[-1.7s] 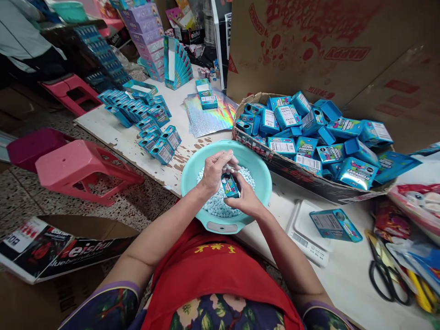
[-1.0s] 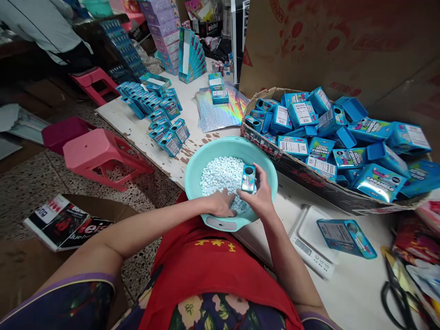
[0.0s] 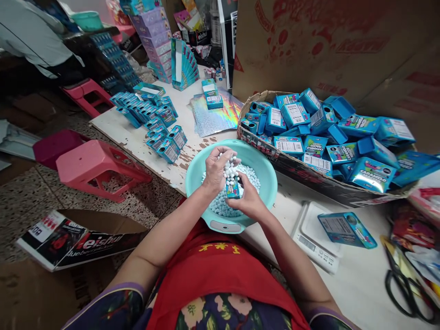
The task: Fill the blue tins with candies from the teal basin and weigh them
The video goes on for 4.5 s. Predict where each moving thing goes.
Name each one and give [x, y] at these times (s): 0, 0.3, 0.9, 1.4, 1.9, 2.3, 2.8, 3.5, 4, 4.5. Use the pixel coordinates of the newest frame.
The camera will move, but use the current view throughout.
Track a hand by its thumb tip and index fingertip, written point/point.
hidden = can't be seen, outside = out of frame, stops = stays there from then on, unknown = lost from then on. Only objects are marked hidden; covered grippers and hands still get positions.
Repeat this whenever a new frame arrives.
blue candy tin: [232, 188] [232, 188] [251, 183] [252, 184] [234, 190] [234, 190] [235, 189] [301, 221] [280, 218] [280, 218]
blue candy tin: [346, 229] [346, 229] [346, 229] [346, 229] [346, 229] [346, 229] [346, 229] [346, 229] [346, 229] [357, 217]
left hand: [234, 152]/[228, 153] [237, 151]/[232, 154] [233, 157]/[232, 158] [234, 213]/[236, 210] [226, 157]/[225, 159] [234, 149]/[231, 161] [238, 147]/[234, 159] [222, 165]/[224, 166] [224, 164]/[227, 166] [231, 156]/[232, 166]
right hand: [229, 200]/[232, 172] [227, 198]/[232, 171] [241, 196]/[248, 167] [243, 187]/[252, 166] [233, 202]/[231, 172] [230, 201]/[230, 172] [233, 202]/[232, 170] [292, 235]/[308, 201] [315, 235]/[342, 217] [339, 215]/[359, 212]

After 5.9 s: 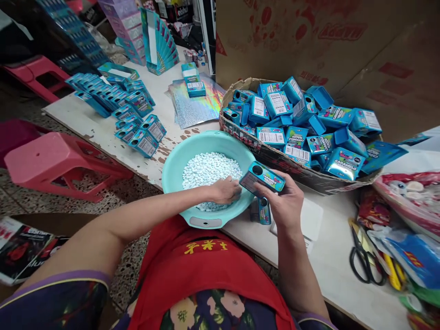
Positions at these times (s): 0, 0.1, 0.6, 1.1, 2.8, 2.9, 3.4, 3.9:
blue candy tin: [262, 181] [261, 182] [232, 183] [214, 185] [317, 211] [317, 211] [316, 210] [196, 155]
right hand: [257, 184]/[267, 173] [255, 185]/[264, 174] [224, 188]/[231, 176] [208, 191]/[212, 179] [372, 241]/[369, 238] [369, 238]/[365, 233] [312, 211]/[323, 211] [185, 165]/[191, 146]

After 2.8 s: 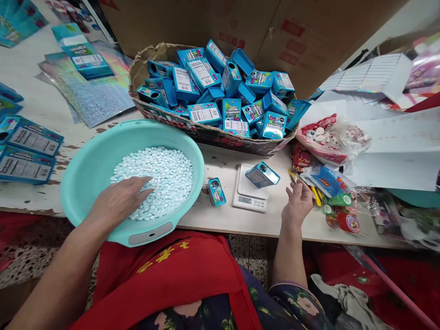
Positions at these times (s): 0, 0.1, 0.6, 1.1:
blue candy tin: [263, 175] [263, 175] [262, 174] [86, 161]
left hand: [150, 187]/[151, 177] [150, 188]/[151, 177] [151, 188]/[154, 177] [90, 177]/[79, 159]
right hand: [299, 184]/[299, 182] [297, 183]/[296, 179] [258, 176]/[267, 173] [57, 184]/[64, 150]

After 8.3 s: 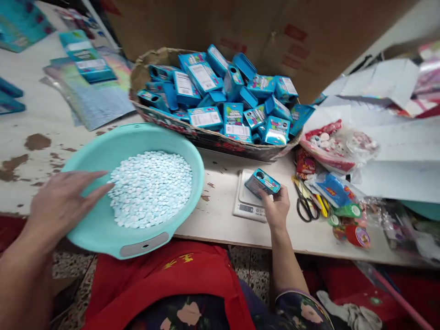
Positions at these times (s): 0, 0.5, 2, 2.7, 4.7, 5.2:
blue candy tin: [263, 184] [171, 176] [266, 184] [264, 183] outside outside
blue candy tin: [276, 131] [276, 131] [276, 131] [276, 131] [274, 121] [209, 172]
left hand: [107, 183]/[106, 177] [114, 165]/[134, 163] [136, 202]/[138, 189] [140, 219]/[142, 219] [12, 146]/[21, 132] [159, 160]/[153, 153]
right hand: [261, 190]/[271, 183] [160, 187]/[147, 172] [312, 199]/[299, 196] [261, 190]/[270, 184] [256, 132]/[280, 114] [213, 172]/[199, 153]

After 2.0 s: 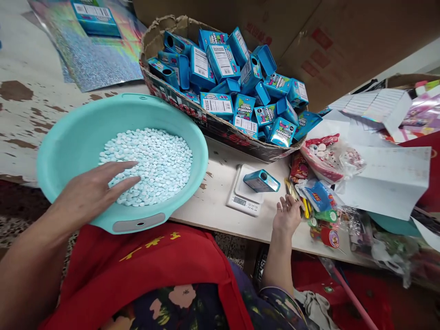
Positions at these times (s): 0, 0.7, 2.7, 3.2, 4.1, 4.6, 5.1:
blue candy tin: [261, 182] [262, 180] outside stops
blue candy tin: [282, 133] [282, 133] [283, 123] [219, 160] [194, 155] [187, 150] [166, 168]
left hand: [136, 178]/[137, 165] [136, 197]/[136, 196] [2, 87]/[11, 73] [162, 140]/[156, 130] [160, 192]/[146, 170] [161, 186]/[160, 177] [98, 124]/[110, 138]
right hand: [302, 201]/[289, 197] [258, 186]/[267, 182] [266, 130]/[291, 118] [226, 160]/[213, 139] [175, 155]/[205, 131] [178, 154]/[189, 131] [153, 169]/[163, 154]

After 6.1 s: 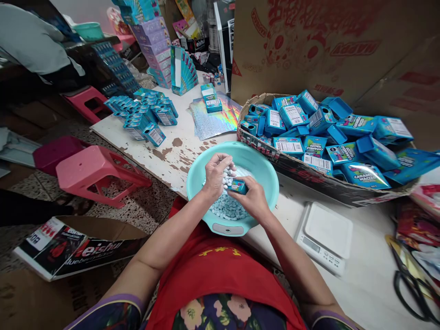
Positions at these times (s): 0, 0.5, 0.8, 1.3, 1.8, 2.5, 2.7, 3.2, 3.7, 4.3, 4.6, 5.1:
blue candy tin: [236, 186] [240, 186] [239, 186] [260, 180] [258, 177] [234, 189] [236, 187] [239, 188] [248, 190] [282, 205] [264, 195] [239, 186]
left hand: [232, 157]/[229, 161] [234, 158]/[231, 162] [238, 157]/[235, 162] [242, 188]/[241, 182] [227, 214]/[226, 213] [224, 156]/[220, 159] [229, 156]/[224, 158] [235, 154]/[232, 164] [232, 171]/[231, 176] [225, 215]/[226, 211] [234, 187]/[231, 187] [232, 151]/[227, 162]
right hand: [229, 190]/[232, 179] [232, 190]/[234, 178] [233, 191]/[235, 179] [254, 185]/[260, 172] [251, 179]/[258, 169] [228, 193]/[232, 181] [229, 194]/[232, 181] [232, 193]/[236, 181] [242, 199]/[249, 184] [275, 212]/[285, 196] [257, 202]/[264, 187] [231, 191]/[236, 179]

